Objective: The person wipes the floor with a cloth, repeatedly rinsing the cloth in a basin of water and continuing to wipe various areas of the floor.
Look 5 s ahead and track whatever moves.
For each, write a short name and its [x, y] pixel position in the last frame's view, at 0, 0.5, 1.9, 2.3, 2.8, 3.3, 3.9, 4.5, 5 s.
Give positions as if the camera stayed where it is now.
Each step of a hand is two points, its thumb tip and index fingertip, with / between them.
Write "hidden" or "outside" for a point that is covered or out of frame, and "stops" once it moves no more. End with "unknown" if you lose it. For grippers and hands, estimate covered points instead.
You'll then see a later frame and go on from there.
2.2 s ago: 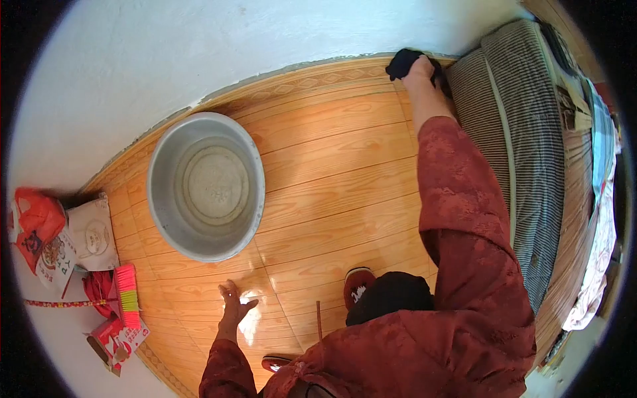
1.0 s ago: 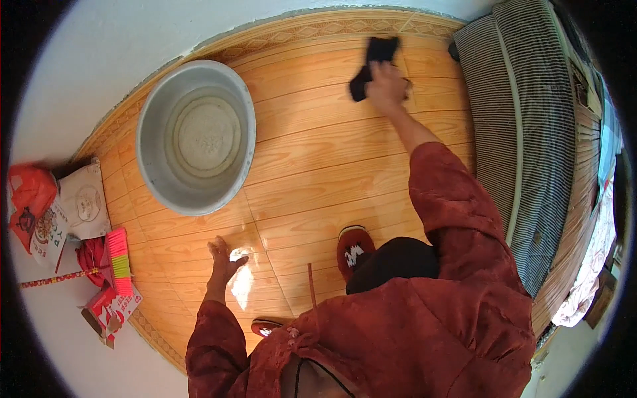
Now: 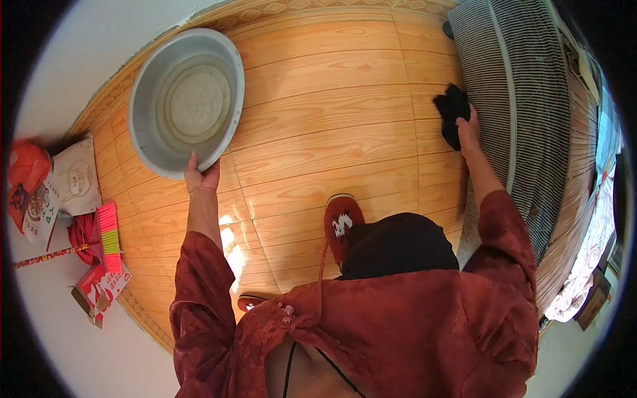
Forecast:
black cloth: [453, 113] [350, 115] [284, 25] [140, 97] [133, 186] [138, 111] [152, 252] [258, 38] [148, 156]
gray metal basin: [187, 103] [186, 118] [217, 232] stops
left hand: [195, 151]/[197, 145] [195, 172]/[192, 164] [189, 243]/[174, 259] [199, 231]/[177, 254] stops
right hand: [458, 113]/[467, 104] [350, 144]/[342, 127] [270, 39]/[286, 21] [145, 113]/[139, 98] [130, 171]/[123, 171] [135, 115]/[131, 92] [153, 246]/[151, 248] [262, 44]/[254, 27] [163, 162]/[148, 155]

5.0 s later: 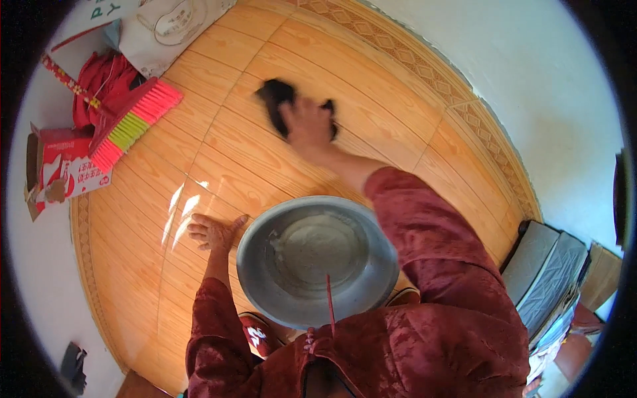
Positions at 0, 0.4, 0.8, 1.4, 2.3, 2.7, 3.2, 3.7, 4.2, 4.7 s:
black cloth: [287, 106] [243, 152] [453, 177] [338, 120] [399, 198] [400, 211] [400, 211] [404, 214] [394, 212] [394, 215]
gray metal basin: [317, 263] [317, 263] [317, 263] [317, 263] [317, 263] [317, 267] [318, 269] [307, 266] [288, 189] [256, 102]
right hand: [294, 131]/[288, 107] [258, 154]/[245, 138] [462, 191]/[469, 172] [356, 147]/[346, 121] [408, 224]/[399, 208] [403, 241]/[400, 218] [396, 238]/[400, 212] [394, 239]/[399, 211] [382, 255]/[400, 212] [383, 256]/[399, 216]

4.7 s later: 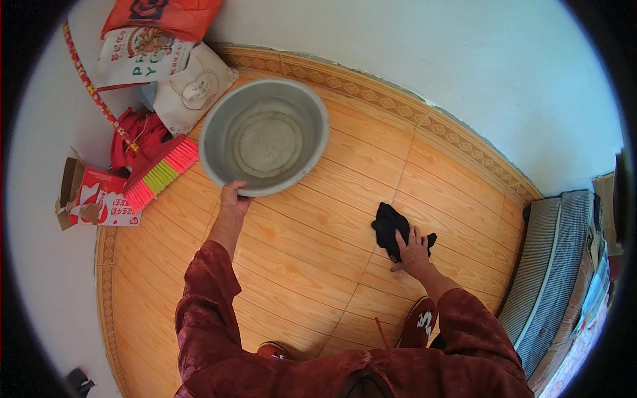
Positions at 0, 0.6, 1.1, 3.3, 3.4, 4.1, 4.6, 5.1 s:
black cloth: [395, 231] [395, 232] [392, 225] [495, 245] [479, 259] [261, 245] [448, 246] [331, 278]
gray metal basin: [264, 137] [264, 123] [250, 149] stops
left hand: [245, 182]/[243, 172] [244, 168]/[245, 164] [310, 301]/[285, 259] [309, 305]/[279, 264] [313, 303]/[284, 261] [311, 301]/[294, 264] [297, 285]/[277, 258] [282, 276]/[268, 254]
right hand: [393, 271]/[399, 231] [394, 271]/[398, 231] [402, 246]/[400, 227] [479, 237]/[485, 231] [479, 258]/[485, 254] [269, 258]/[262, 244] [453, 250]/[456, 236] [332, 303]/[327, 287]

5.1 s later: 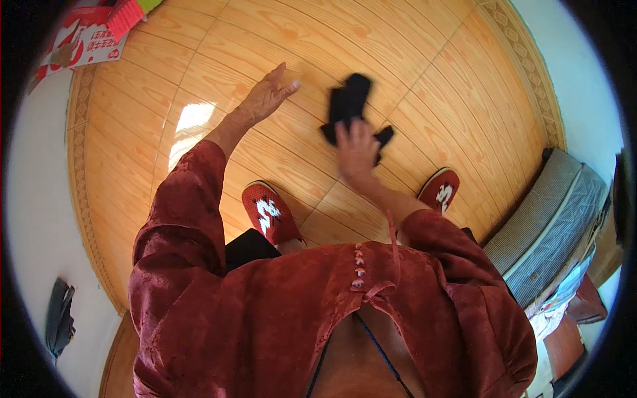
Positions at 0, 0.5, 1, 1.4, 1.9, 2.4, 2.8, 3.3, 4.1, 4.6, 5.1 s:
black cloth: [350, 112] [313, 98] [367, 147] [285, 118] [170, 104] [373, 97] [188, 88] [175, 82] [222, 9] [149, 138] [336, 42]
left hand: [299, 87]/[281, 67] [238, 69]/[240, 67] [368, 178]/[371, 146] [287, 152]/[284, 127] [182, 93]/[170, 88] [372, 126]/[374, 103] [208, 96]/[189, 91] [185, 67]/[177, 66] [234, 24]/[223, 14] [153, 129]/[148, 135] [333, 62]/[335, 48]
right hand: [346, 143]/[344, 122] [320, 104]/[311, 79] [418, 103]/[416, 95] [399, 110]/[412, 88] [396, 111]/[413, 88] [399, 113]/[412, 89] [400, 112]/[415, 90] [397, 112]/[415, 90] [399, 115]/[416, 94] [397, 116]/[414, 92] [397, 113]/[413, 89]

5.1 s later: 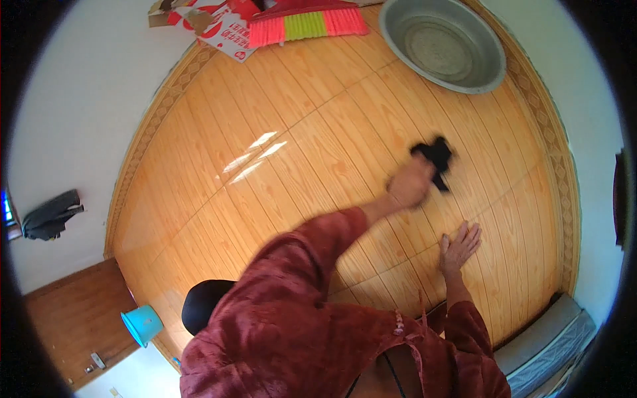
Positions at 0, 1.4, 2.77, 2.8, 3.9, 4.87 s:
black cloth: [430, 163] [358, 206] [261, 231] [250, 230] [278, 172] [391, 204]
left hand: [421, 180]/[427, 168] [354, 231]/[361, 217] [268, 247]/[264, 236] [257, 246]/[252, 235] [275, 196]/[276, 187] [378, 226]/[391, 217]
right hand: [447, 236]/[468, 222] [437, 240]/[460, 219] [442, 237]/[464, 214] [442, 237]/[464, 214] [432, 245]/[461, 222] [419, 248]/[455, 228]

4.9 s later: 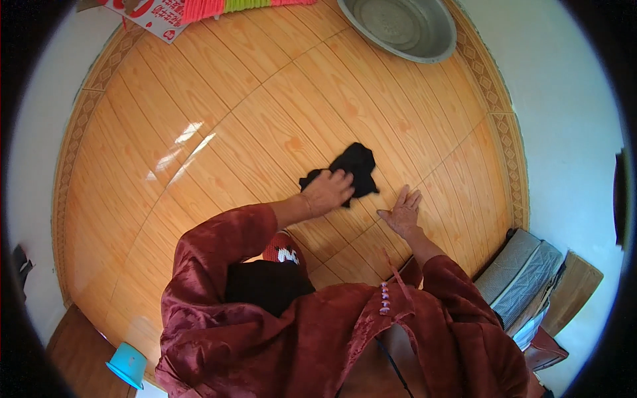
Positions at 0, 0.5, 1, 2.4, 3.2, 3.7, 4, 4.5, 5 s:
black cloth: [349, 174] [194, 116] [193, 151] [281, 157] [466, 146] [428, 125] [266, 147] [392, 150] [264, 158]
left hand: [340, 198]/[352, 187] [206, 125]/[197, 115] [193, 145]/[191, 140] [274, 159]/[274, 150] [226, 288]/[217, 279] [218, 283]/[212, 274] [219, 266]/[212, 256] [175, 232]/[151, 232] [186, 229]/[151, 232]
right hand: [379, 212]/[409, 187] [379, 213]/[409, 189] [384, 211]/[415, 190] [344, 197]/[358, 164] [462, 150]/[467, 144] [416, 137]/[427, 132] [279, 163]/[269, 146] [400, 166]/[405, 150] [275, 189]/[270, 167]

